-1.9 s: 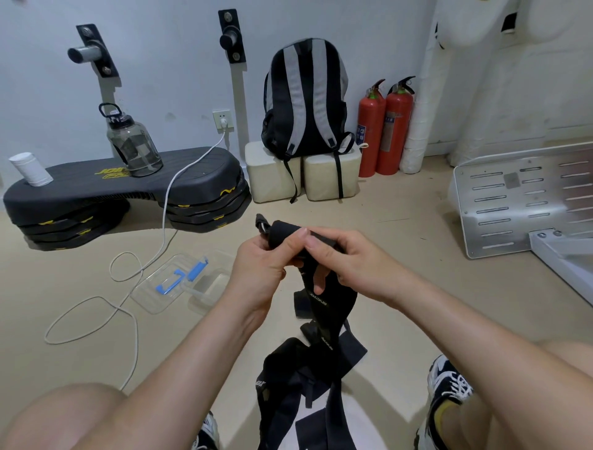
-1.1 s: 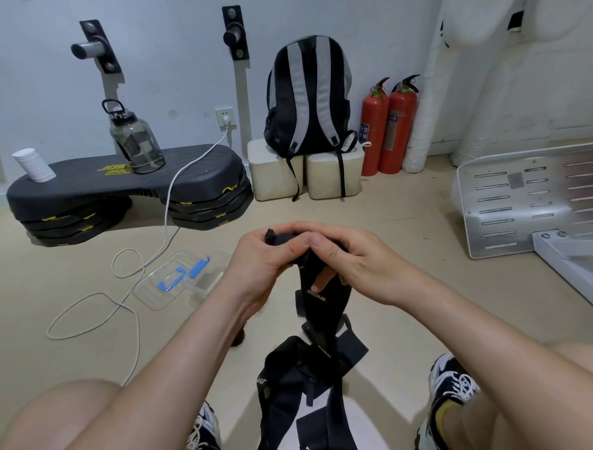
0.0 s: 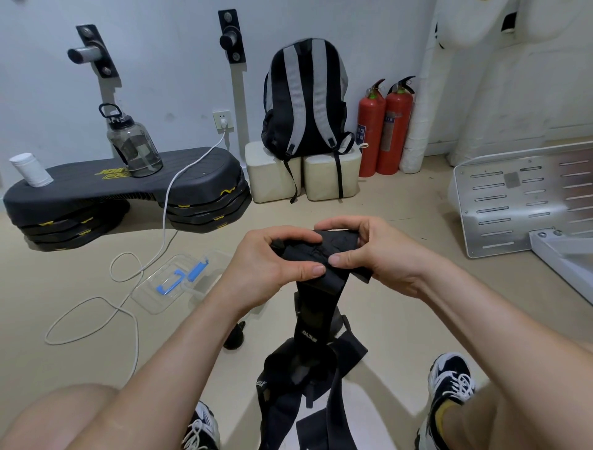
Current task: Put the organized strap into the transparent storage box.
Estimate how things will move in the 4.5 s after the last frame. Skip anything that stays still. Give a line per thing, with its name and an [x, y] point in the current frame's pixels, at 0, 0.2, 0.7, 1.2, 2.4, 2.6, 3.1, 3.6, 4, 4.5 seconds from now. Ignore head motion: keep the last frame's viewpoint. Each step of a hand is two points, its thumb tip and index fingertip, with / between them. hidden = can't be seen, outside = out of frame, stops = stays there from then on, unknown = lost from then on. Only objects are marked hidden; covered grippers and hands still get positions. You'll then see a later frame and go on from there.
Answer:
black elastic wrist strap: [321, 276] [324, 273] [331, 289] [320, 271] [338, 290] [334, 306] [309, 301] [324, 268] [310, 252] [335, 275]
left hand: [322, 272]/[320, 239] [327, 266]/[313, 237] [325, 272]/[304, 252] [313, 287]/[310, 246] [311, 246]/[316, 260] [324, 274]/[324, 237] [326, 267]/[327, 260] [309, 240]/[313, 241] [304, 261]/[305, 240] [303, 240]/[301, 239]
right hand: [331, 264]/[314, 233] [331, 266]/[310, 231] [317, 270]/[301, 241] [326, 260]/[307, 231] [316, 258]/[303, 257] [336, 290]/[319, 295] [338, 289]/[315, 287] [323, 238]/[318, 234] [321, 228]/[313, 234] [311, 245]/[307, 239]

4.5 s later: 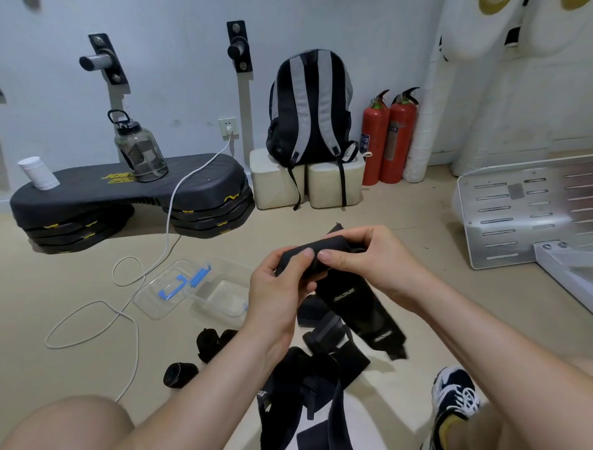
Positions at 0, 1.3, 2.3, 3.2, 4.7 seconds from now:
black elastic wrist strap: [341, 286] [330, 287] [336, 291] [329, 270] [330, 273]
left hand: [309, 250]/[308, 249] [328, 255]/[330, 251] [332, 259]/[335, 252] [310, 231]/[316, 231] [315, 255]/[308, 217]
right hand: [317, 256]/[314, 249] [333, 239]/[336, 234] [338, 249]/[327, 231] [333, 246]/[357, 224] [332, 234]/[339, 223]

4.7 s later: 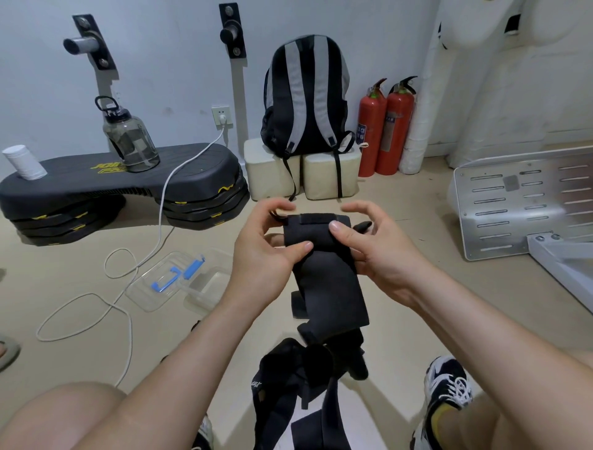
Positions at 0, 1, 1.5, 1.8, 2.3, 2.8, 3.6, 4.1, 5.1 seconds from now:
black elastic wrist strap: [324, 264] [330, 269] [343, 278] [338, 273] [339, 279] [340, 274] [332, 275] [337, 277] [329, 281]
left hand: [309, 246]/[302, 207] [314, 252]/[308, 249] [333, 239]/[332, 235] [330, 248]/[331, 229] [335, 260]/[337, 230] [329, 255]/[325, 237] [325, 253]/[322, 239] [325, 261]/[327, 232] [328, 258]/[334, 260]
right hand: [327, 225]/[334, 213] [339, 248]/[332, 233] [350, 251]/[333, 232] [345, 255]/[339, 240] [343, 247]/[341, 239] [337, 250]/[343, 250] [349, 257]/[350, 254] [331, 247]/[340, 247] [337, 249]/[349, 235]

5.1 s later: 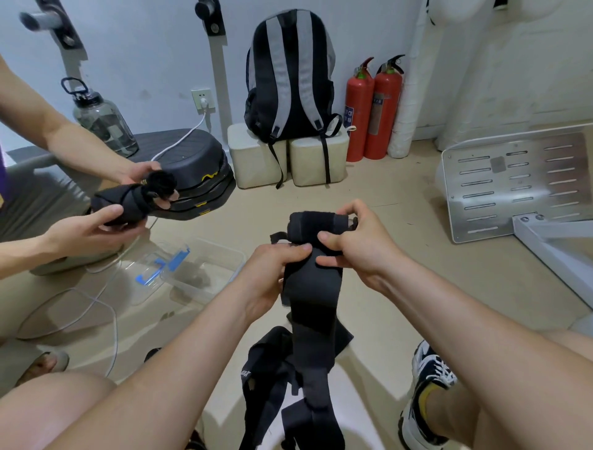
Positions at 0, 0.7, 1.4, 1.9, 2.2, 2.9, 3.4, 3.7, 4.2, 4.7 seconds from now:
black elastic wrist strap: [312, 269] [319, 269] [306, 248] [311, 255] [309, 260] [314, 264] [323, 244] [326, 239] [330, 245] [333, 251]
left hand: [311, 245]/[318, 247] [313, 251]/[317, 257] [294, 223]/[290, 211] [288, 235]/[284, 221] [292, 242]/[286, 227] [301, 248]/[299, 226] [321, 259]/[319, 248] [318, 254]/[321, 246] [324, 280]/[327, 255] [331, 298]/[337, 290]
right hand: [320, 236]/[333, 220] [321, 239]/[327, 224] [314, 231]/[319, 207] [318, 231]/[324, 232] [320, 240]/[312, 233] [305, 226]/[303, 238] [325, 205]/[322, 212] [337, 198]/[336, 207] [334, 201]/[338, 206] [346, 197]/[357, 194]

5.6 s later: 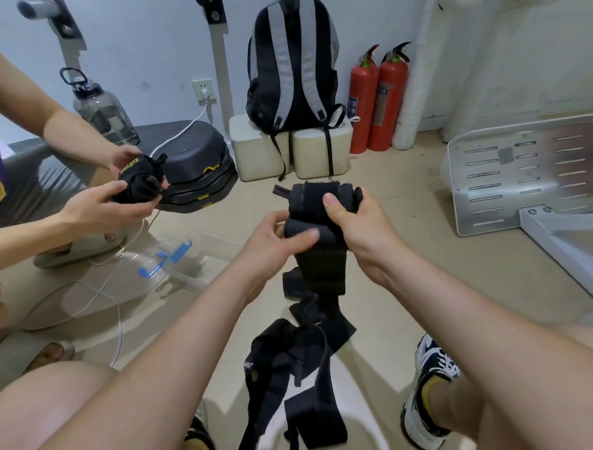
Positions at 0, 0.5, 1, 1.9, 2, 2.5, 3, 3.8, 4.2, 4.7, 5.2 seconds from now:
black elastic wrist strap: [320, 227] [320, 256] [340, 243] [343, 264] [348, 262] [347, 260] [334, 253] [327, 236] [336, 236] [348, 242] [325, 226]
left hand: [315, 240]/[304, 222] [306, 260]/[319, 262] [332, 227]/[339, 224] [340, 223]/[337, 219] [346, 227]/[340, 213] [349, 228]/[334, 215] [342, 231]/[314, 219] [321, 228]/[312, 232] [331, 245]/[333, 243] [358, 298]/[358, 301] [314, 233]/[317, 232]
right hand: [324, 194]/[328, 193] [313, 228]/[331, 208] [335, 223]/[336, 204] [343, 251]/[341, 219] [348, 242]/[344, 221] [344, 243]/[333, 214] [336, 228]/[336, 213] [334, 207]/[331, 205] [341, 204]/[335, 202] [349, 190]/[350, 176] [330, 203]/[327, 188]

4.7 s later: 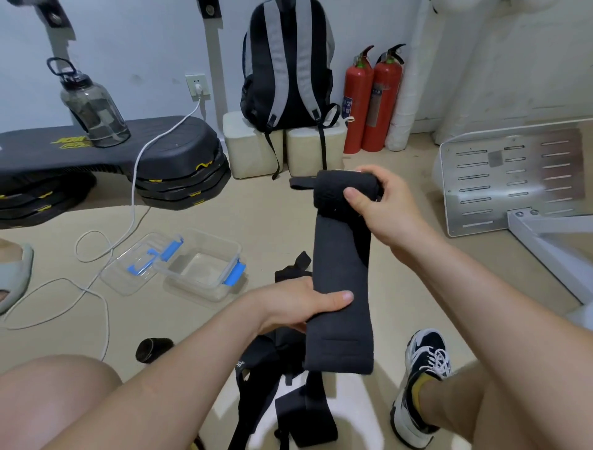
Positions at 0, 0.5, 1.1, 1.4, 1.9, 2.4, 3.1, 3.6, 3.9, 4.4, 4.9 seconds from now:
black elastic wrist strap: [341, 241] [318, 225] [315, 241] [311, 251] [316, 253] [306, 238] [313, 242] [325, 239] [315, 258] [317, 255] [319, 262]
left hand: [350, 297]/[350, 300] [307, 232]/[310, 231] [317, 210]/[324, 215] [310, 215]/[316, 219] [317, 240]/[317, 214] [310, 211]/[305, 208] [315, 241]/[317, 200] [328, 262]/[307, 219] [312, 250]/[307, 209] [309, 243]/[313, 204] [327, 252]/[328, 211]
right hand: [343, 189]/[344, 175] [323, 201]/[321, 186] [317, 224]/[311, 197] [307, 236]/[307, 208] [323, 242]/[313, 215] [310, 218]/[320, 210] [311, 206]/[300, 215] [299, 241]/[303, 234] [302, 243]/[297, 246] [303, 210]/[296, 223] [310, 205]/[295, 226]

